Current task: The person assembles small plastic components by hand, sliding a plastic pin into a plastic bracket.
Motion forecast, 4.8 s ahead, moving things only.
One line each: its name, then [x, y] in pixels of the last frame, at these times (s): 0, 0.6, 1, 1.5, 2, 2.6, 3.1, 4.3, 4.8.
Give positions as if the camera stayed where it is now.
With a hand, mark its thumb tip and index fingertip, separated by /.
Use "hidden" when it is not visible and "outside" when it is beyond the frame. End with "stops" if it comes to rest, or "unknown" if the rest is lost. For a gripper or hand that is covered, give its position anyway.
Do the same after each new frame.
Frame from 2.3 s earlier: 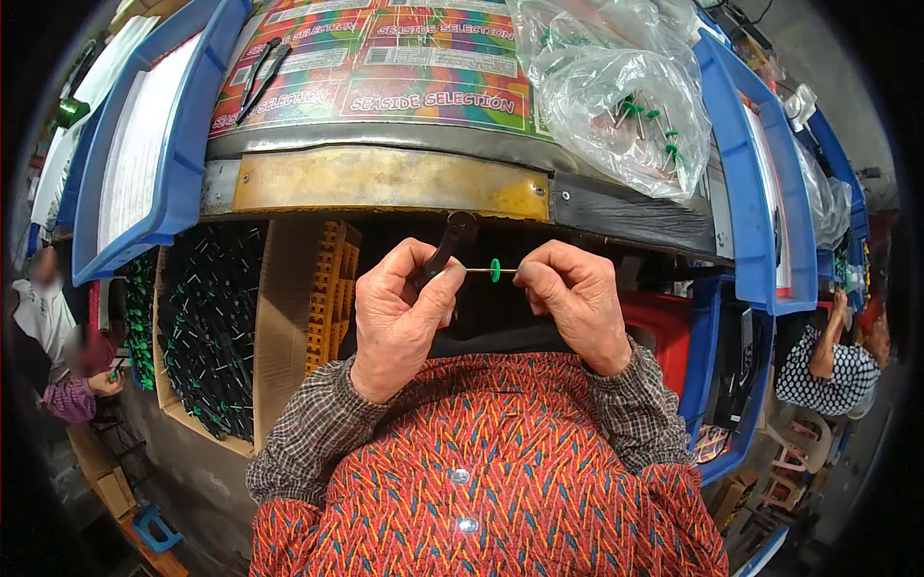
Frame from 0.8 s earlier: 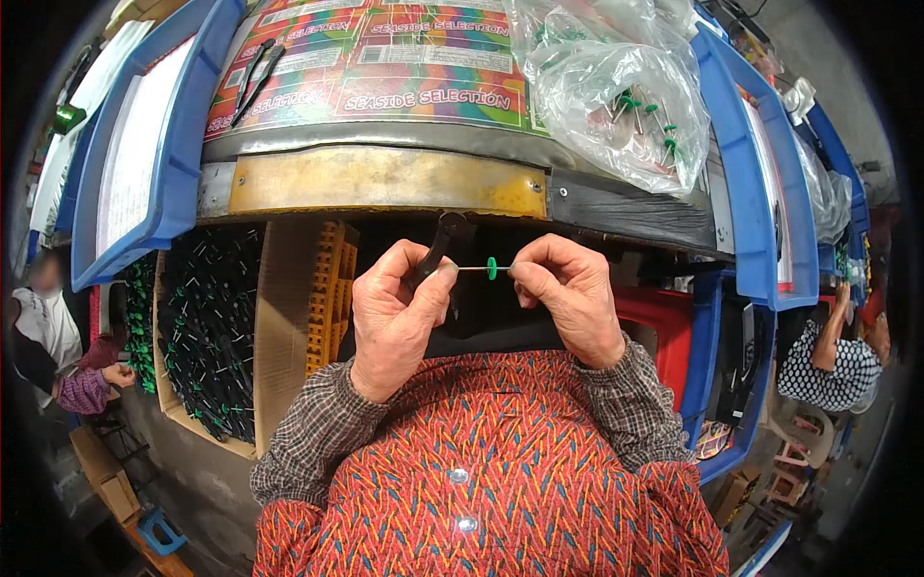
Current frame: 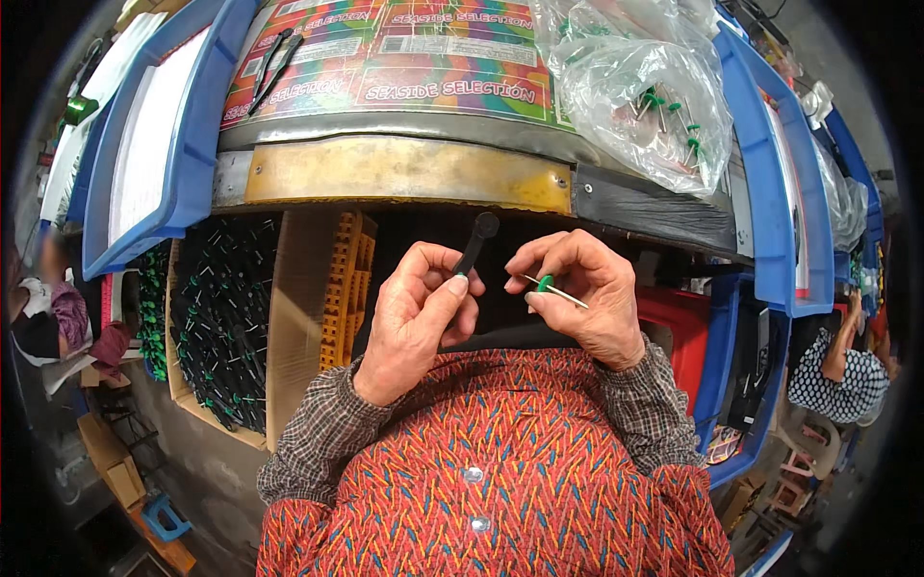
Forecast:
metal pin with green wheel: [546, 286] [511, 291] [502, 307] [479, 333] [462, 330] [458, 327] [465, 326] stops
black plastic bracket arm: [471, 252] [455, 267] [423, 286] [412, 314] [404, 311] [406, 310] [412, 315] [439, 312] [434, 308]
left hand: [460, 282]/[463, 267] [446, 296]/[445, 274] [423, 300]/[425, 279] [405, 324]/[415, 303] [405, 326]/[413, 303] [409, 327]/[414, 306] [419, 318]/[419, 304] [430, 326]/[431, 311] [436, 329]/[432, 317]
right hand: [530, 297]/[542, 277] [502, 310]/[518, 280] [494, 330]/[509, 298] [470, 358]/[487, 323] [455, 356]/[471, 325] [450, 351]/[469, 324] [457, 340]/[472, 327] [478, 334]/[480, 312] [470, 345]/[480, 308]

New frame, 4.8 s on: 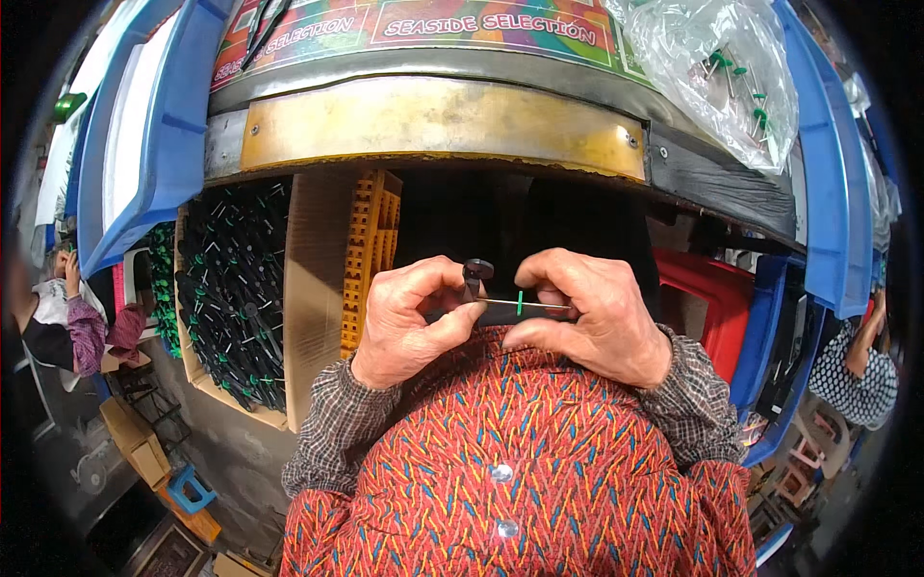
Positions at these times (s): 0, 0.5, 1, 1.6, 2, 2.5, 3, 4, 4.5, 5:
metal pin with green wheel: [520, 303] [520, 295] [521, 293] [533, 288] [545, 291] [552, 293] [547, 281] [540, 274] [539, 276] hidden
black plastic bracket arm: [474, 283] [475, 280] [479, 278] [496, 274] [527, 276] [532, 290] [528, 286] [520, 273] stops
left hand: [476, 307]/[471, 294] [472, 299]/[472, 292] [479, 304]/[476, 286] [493, 303]/[485, 279] [516, 306]/[509, 288] [529, 304]/[519, 285] [525, 295]/[515, 278] [513, 285]/[505, 265] stops
right hand: [518, 330]/[531, 288] [518, 313]/[528, 281] [515, 316]/[528, 286] [523, 307]/[534, 280] [532, 310]/[542, 280] [543, 307]/[542, 282] [544, 295]/[534, 282] [540, 283]/[532, 276] [538, 289]/[531, 272] [538, 291]/[530, 276]

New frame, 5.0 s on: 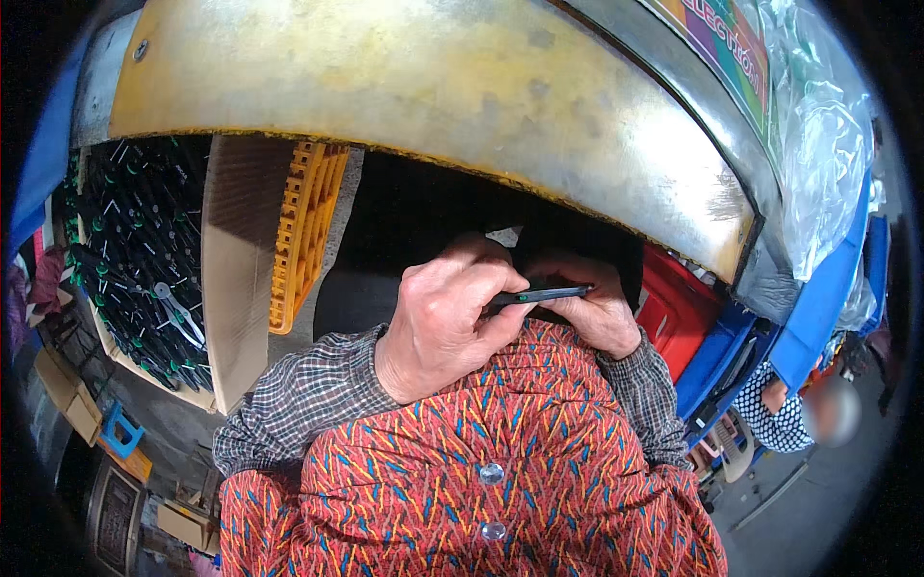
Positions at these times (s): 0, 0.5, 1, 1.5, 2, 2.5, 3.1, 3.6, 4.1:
metal pin with green wheel: hidden hidden hidden hidden hidden hidden [540, 286] [540, 295] [555, 314]
black plastic bracket arm: [528, 296] [528, 295] [528, 297] [529, 298] [527, 295] [523, 293] [526, 296] [520, 296] [545, 307]
left hand: [511, 304]/[512, 285] [513, 303]/[515, 283] [512, 305]/[514, 284] [512, 307]/[515, 286] [513, 304]/[515, 283] [512, 300]/[514, 280] [515, 305]/[514, 286] [516, 306]/[510, 289] [553, 337]/[563, 298]
right hand: [533, 301]/[523, 277] [533, 299]/[524, 278] [532, 306]/[527, 277] [532, 308]/[533, 275] [525, 308]/[538, 274] [526, 306]/[534, 276] [529, 307]/[535, 279] [547, 299]/[546, 284] [569, 319]/[575, 311]

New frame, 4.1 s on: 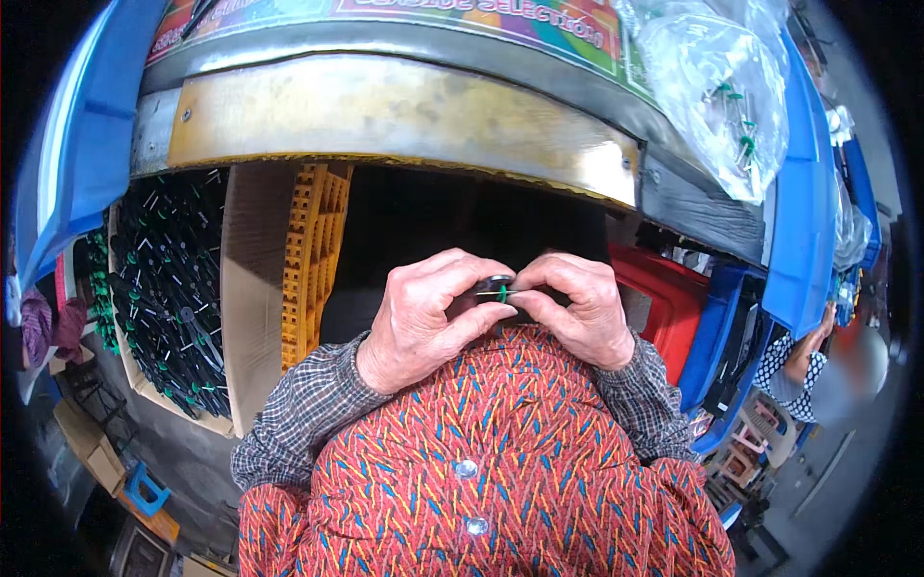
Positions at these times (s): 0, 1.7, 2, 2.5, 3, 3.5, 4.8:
metal pin with green wheel: [502, 293] [567, 309] [562, 309] [565, 315] [562, 324] [563, 325] [566, 296]
black plastic bracket arm: [489, 286] [539, 298] [533, 297] [534, 304] [523, 308] [519, 314] [532, 289]
black plastic bracket arm: hidden [788, 270] [788, 267] [846, 267] [772, 287] [680, 302] [622, 288]
left hand: [503, 312]/[503, 274] [562, 317]/[566, 300] [558, 316]/[562, 299] [559, 325]/[564, 307] [558, 337]/[561, 314] [564, 340]/[565, 309] [565, 308]/[564, 281]
right hand: [520, 297]/[523, 288] [787, 270]/[792, 278] [788, 269]/[790, 280] [842, 279]/[841, 266] [764, 306]/[762, 292] [670, 316]/[670, 291] [606, 307]/[602, 280]

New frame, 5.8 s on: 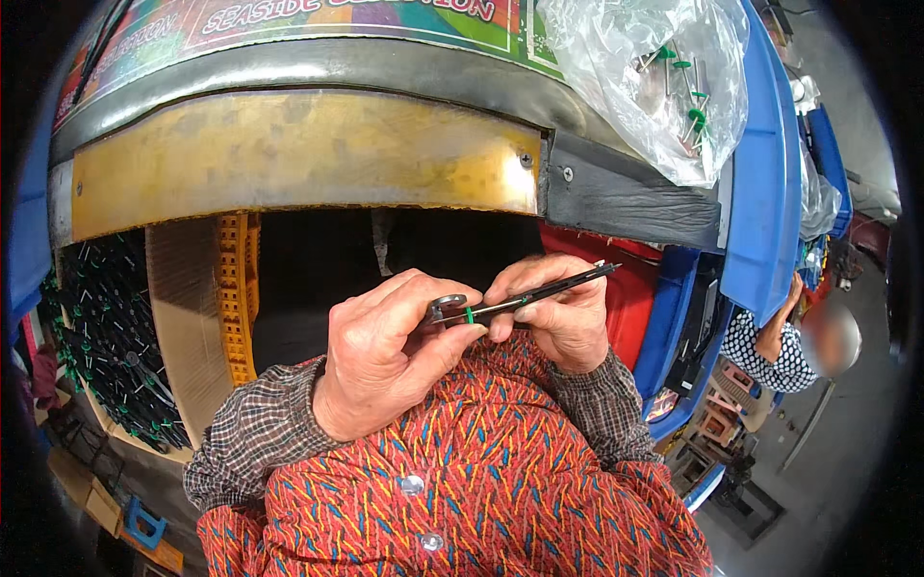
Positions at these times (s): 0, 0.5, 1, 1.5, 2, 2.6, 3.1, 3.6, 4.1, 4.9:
metal pin with green wheel: [469, 314] [470, 316] [468, 317] [466, 310] [466, 307] [464, 316] [456, 332] [470, 333] [471, 338] [473, 322]
black plastic bracket arm: [435, 316] [436, 317] [435, 319] [431, 309] [433, 302] [433, 309] [438, 332] [448, 363] [451, 377] [449, 342]
black plastic bracket arm: [537, 294] [535, 291] [535, 293] [534, 287] [534, 288] [530, 305] [510, 308] [496, 305] [487, 312] [492, 322]
left hand: [471, 330]/[470, 297] [470, 328]/[470, 300] [466, 331]/[466, 300] [464, 324]/[463, 293] [468, 320]/[463, 290] [466, 330]/[460, 300] [455, 344]/[459, 318] [426, 353]/[453, 338] [435, 363]/[450, 345] [442, 341]/[454, 329]
right hand: [522, 315]/[514, 289] [520, 315]/[509, 290] [518, 310]/[506, 291] [520, 305]/[506, 285] [517, 305]/[506, 282] [507, 312]/[506, 294] [498, 321]/[493, 308] [488, 328]/[489, 325] [488, 331]/[486, 330] [493, 318]/[483, 272]

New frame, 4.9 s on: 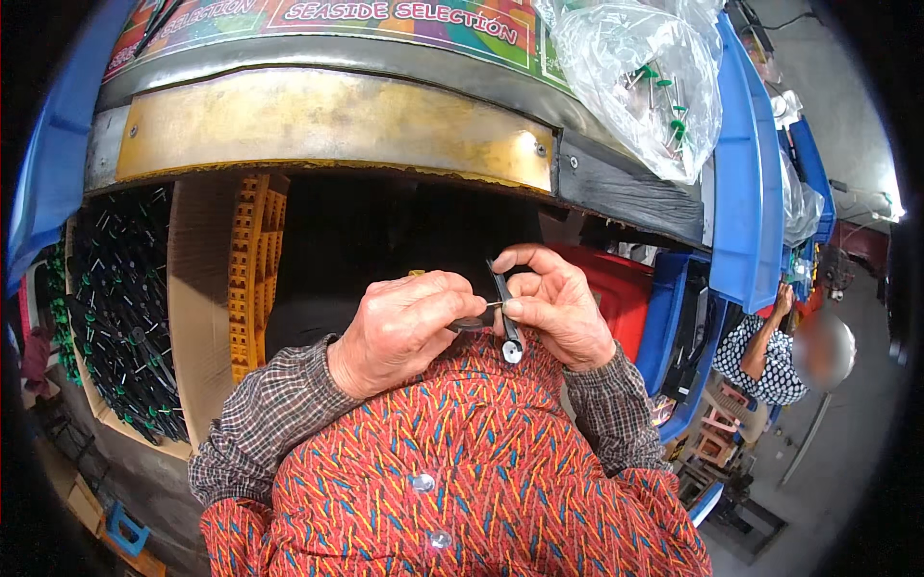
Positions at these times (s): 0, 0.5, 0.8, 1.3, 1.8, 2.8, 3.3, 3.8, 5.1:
metal pin with green wheel: [489, 304] [460, 292] [457, 284] [454, 283] [451, 278] [462, 278] [455, 285] [441, 288] [428, 296]
black plastic bracket arm: [468, 323] [428, 288] [419, 276] [412, 270] [404, 278] [412, 312] [420, 324] [414, 325] [404, 319]
black plastic bracket arm: [505, 307] [507, 290] [501, 265] [497, 258] [481, 243] [477, 223] [463, 229] [448, 235] [427, 258]
left hand: [460, 325]/[473, 308] [458, 306]/[464, 279] [458, 302]/[458, 273] [443, 277]/[460, 267] [442, 269]/[459, 228] [453, 287]/[452, 198] [452, 277]/[450, 193] [415, 249]/[430, 206] [354, 218]/[412, 233]
right hand: [507, 301]/[496, 264] [507, 291]/[489, 269] [498, 286]/[487, 272] [496, 277]/[483, 267] [493, 266]/[477, 265] [445, 330]/[497, 216] [445, 333]/[484, 233] [442, 335]/[468, 244] [433, 335]/[441, 259]

